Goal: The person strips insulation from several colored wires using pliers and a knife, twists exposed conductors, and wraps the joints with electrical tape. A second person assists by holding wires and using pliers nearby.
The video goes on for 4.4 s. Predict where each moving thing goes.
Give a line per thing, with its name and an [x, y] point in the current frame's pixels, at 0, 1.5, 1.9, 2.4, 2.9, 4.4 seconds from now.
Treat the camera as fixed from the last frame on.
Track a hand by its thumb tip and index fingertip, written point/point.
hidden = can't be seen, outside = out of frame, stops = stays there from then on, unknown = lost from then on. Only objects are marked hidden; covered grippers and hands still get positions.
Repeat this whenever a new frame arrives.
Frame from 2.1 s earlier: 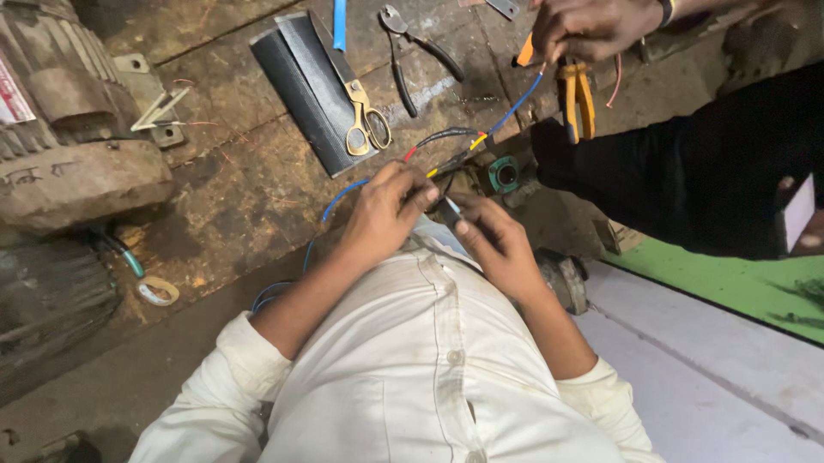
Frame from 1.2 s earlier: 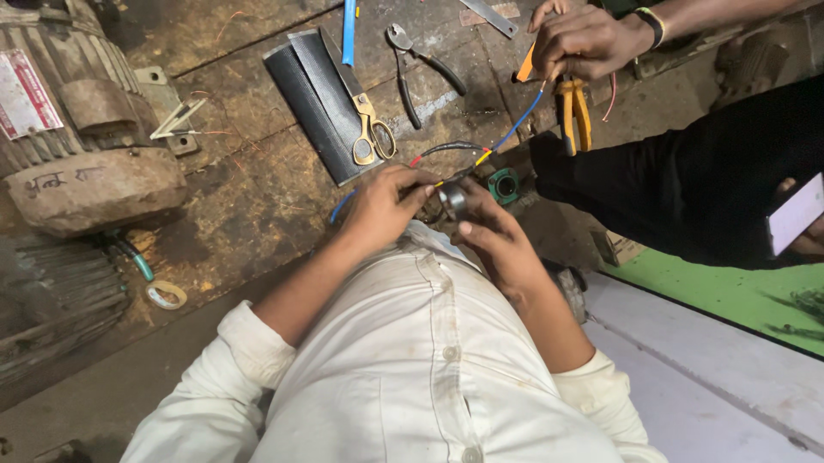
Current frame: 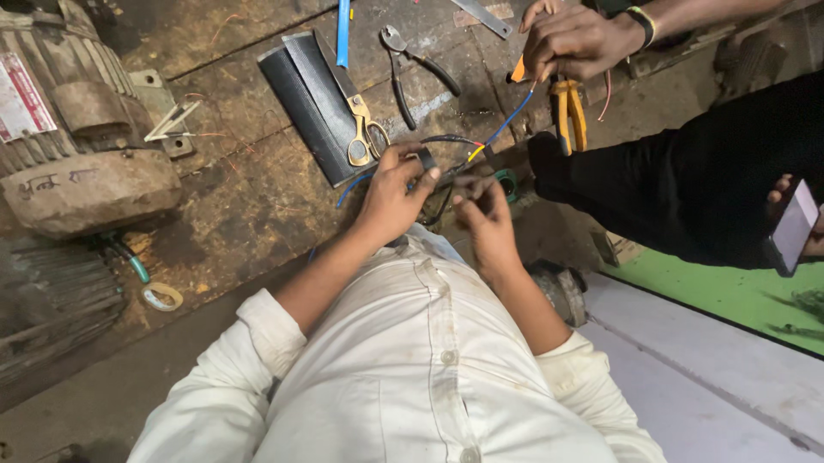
black electrical tape roll: [424, 159] [443, 153] [423, 159] [440, 170] [430, 148] [449, 178]
bundle of spliced colored wires: [453, 168] [456, 162] [447, 165] [439, 156] [448, 158] [450, 165]
left hand: [440, 173]/[434, 166] [442, 183]/[427, 172] [438, 170]/[428, 162] [420, 172]/[422, 158] [442, 172]/[435, 162] [444, 173]/[434, 157]
right hand: [455, 195]/[473, 192] [452, 170]/[467, 153] [437, 189]/[453, 179] [453, 179]/[461, 165] [462, 170]/[477, 163] [449, 184]/[463, 176]

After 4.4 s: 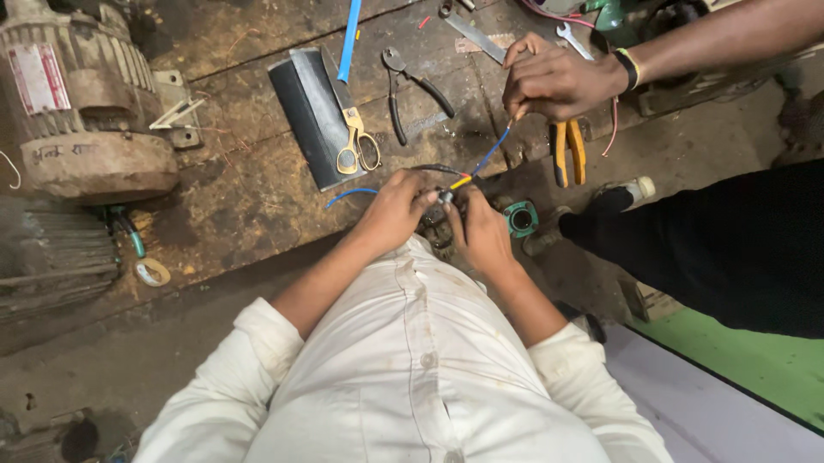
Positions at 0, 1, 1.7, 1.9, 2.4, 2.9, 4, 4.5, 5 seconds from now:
black electrical tape roll: [444, 198] [445, 199] [436, 176] [438, 188] [434, 177] [448, 200] [515, 241] [478, 209] [430, 228]
left hand: [439, 193]/[433, 176] [436, 190]/[433, 179] [444, 186]/[429, 186] [443, 183]/[431, 181] [437, 208]/[433, 184] [440, 193]/[435, 178] [462, 202]/[449, 180] [434, 218]/[419, 195] [403, 227]/[408, 214]
right hand: [444, 204]/[459, 198] [449, 201]/[463, 191] [459, 204]/[474, 197] [440, 200]/[456, 190] [442, 185]/[440, 165] [452, 194]/[449, 182] [544, 256]/[516, 233] [497, 195]/[482, 196] [439, 249]/[441, 242]

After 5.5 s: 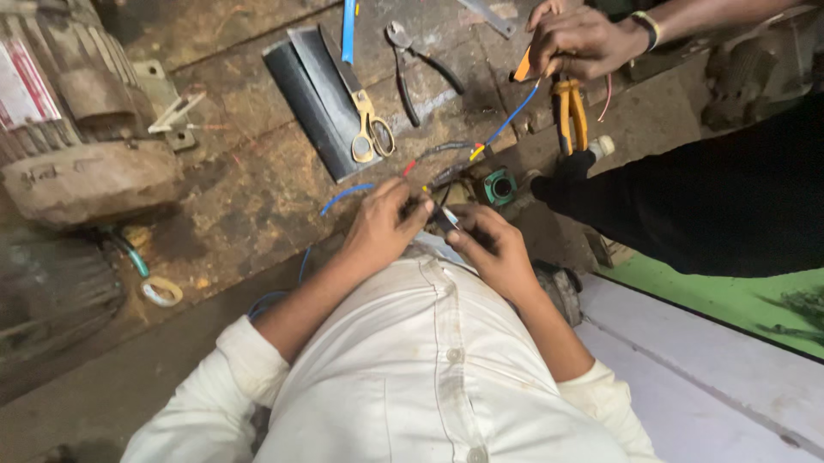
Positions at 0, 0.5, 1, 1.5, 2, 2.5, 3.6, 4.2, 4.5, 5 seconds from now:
black electrical tape roll: [444, 221] [435, 205] [448, 209] [443, 203] [423, 164] [443, 176] [443, 175] [430, 158] [453, 188] [433, 149]
bundle of spliced colored wires: [445, 171] [446, 177] [448, 175] [448, 175] [445, 173] [447, 160] [459, 162] [459, 162] [462, 167] [461, 155]
left hand: [429, 206]/[416, 201] [424, 206]/[420, 184] [418, 197]/[418, 174] [425, 202]/[426, 188] [427, 187]/[419, 181] [428, 198]/[423, 181] [440, 184]/[437, 175] [450, 170]/[440, 182] [446, 179]/[439, 169] [448, 160]/[441, 167]
right hand: [453, 237]/[461, 237] [441, 215]/[444, 219] [459, 216]/[449, 208] [444, 218]/[440, 205] [435, 198]/[448, 156] [468, 190]/[467, 160] [452, 188]/[464, 164] [460, 189]/[472, 186] [460, 196]/[471, 184] [466, 183]/[482, 177]

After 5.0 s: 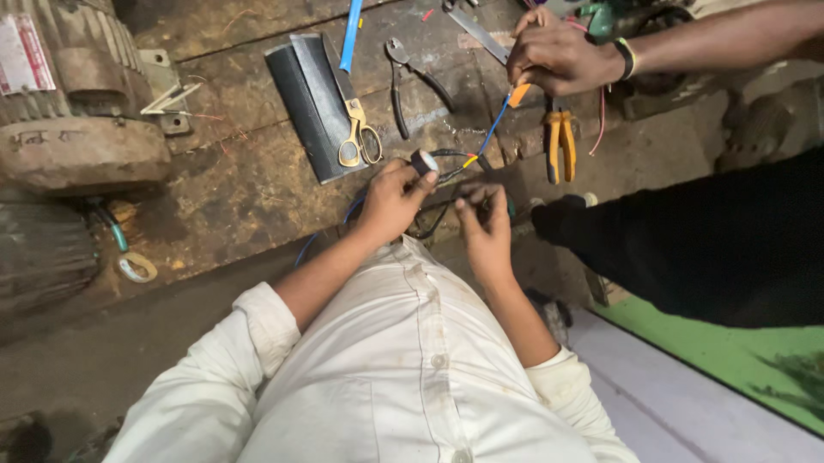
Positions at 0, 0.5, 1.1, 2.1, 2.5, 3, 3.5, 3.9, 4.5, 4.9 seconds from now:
black electrical tape roll: [424, 163] [435, 175] [426, 165] [422, 159] [449, 194] [426, 163] [419, 175] [434, 170] [427, 168] [449, 192]
left hand: [437, 176]/[431, 182] [426, 193]/[427, 176] [447, 169]/[439, 184] [442, 162]/[427, 162] [438, 182]/[427, 172] [435, 186]/[415, 175] [424, 183]/[413, 181] [423, 194]/[418, 174] [441, 173]/[434, 162] [430, 184]/[424, 172]
right hand: [453, 200]/[469, 196] [452, 199]/[464, 184] [455, 187]/[467, 182] [462, 181]/[473, 171] [461, 186]/[475, 176] [441, 178]/[453, 163] [426, 192]/[439, 172] [456, 167]/[456, 150] [449, 183]/[461, 176] [462, 175]/[468, 168]

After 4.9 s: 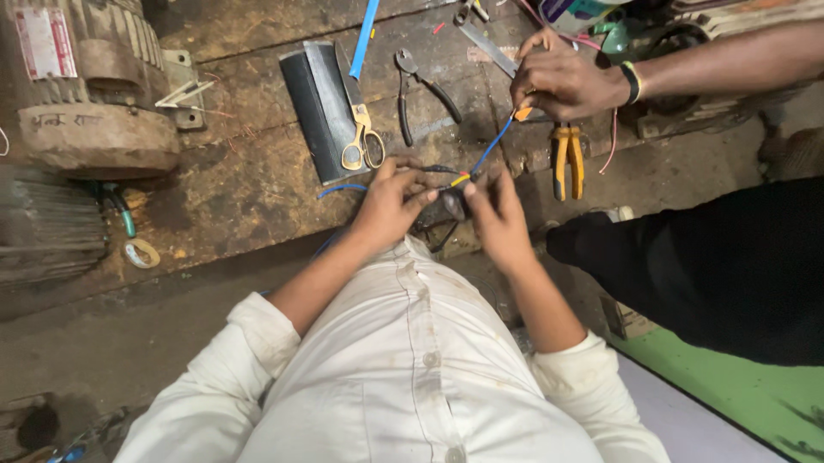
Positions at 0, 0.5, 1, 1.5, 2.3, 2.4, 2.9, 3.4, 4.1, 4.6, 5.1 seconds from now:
black electrical tape roll: [453, 203] [432, 171] [454, 200] [433, 188] [451, 186] [442, 181] [441, 180] [441, 203] [468, 204] [492, 204] [514, 141]
right hand: [467, 187]/[475, 180] [455, 192]/[467, 187] [465, 189]/[483, 187] [436, 173]/[445, 169] [458, 188]/[462, 173] [446, 183]/[441, 162] [458, 198]/[459, 186] [447, 205]/[444, 197] [430, 195]/[433, 185] [480, 193]/[469, 181] [498, 162]/[508, 173]

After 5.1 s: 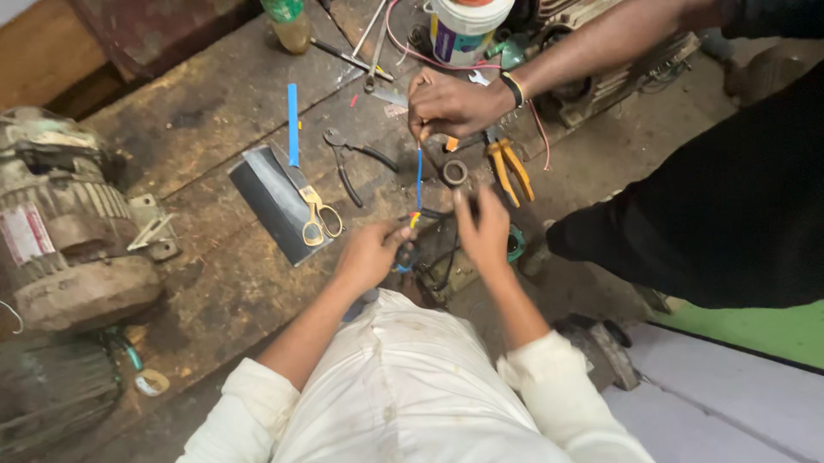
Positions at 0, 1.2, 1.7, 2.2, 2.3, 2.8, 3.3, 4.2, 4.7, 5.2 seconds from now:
bundle of spliced colored wires: [408, 235] [454, 270] [451, 284] [443, 277] [441, 281] [439, 303] [437, 303] [440, 283] [457, 278] [461, 273]
left hand: [407, 233]/[407, 237] [484, 205]/[482, 218] [479, 225]/[477, 236] [457, 213]/[479, 239] [449, 206]/[469, 240] [446, 270]/[462, 260] [457, 250]/[477, 250] [451, 257]/[466, 248] [478, 265]/[497, 258] [427, 275]/[430, 260]
right hand: [455, 191]/[469, 198] [431, 321]/[462, 293] [442, 332]/[459, 315] [441, 341]/[453, 323] [435, 342]/[449, 325] [444, 350]/[442, 343] [436, 337]/[448, 327] [433, 316]/[443, 310] [446, 298]/[443, 299] [452, 291]/[450, 295]

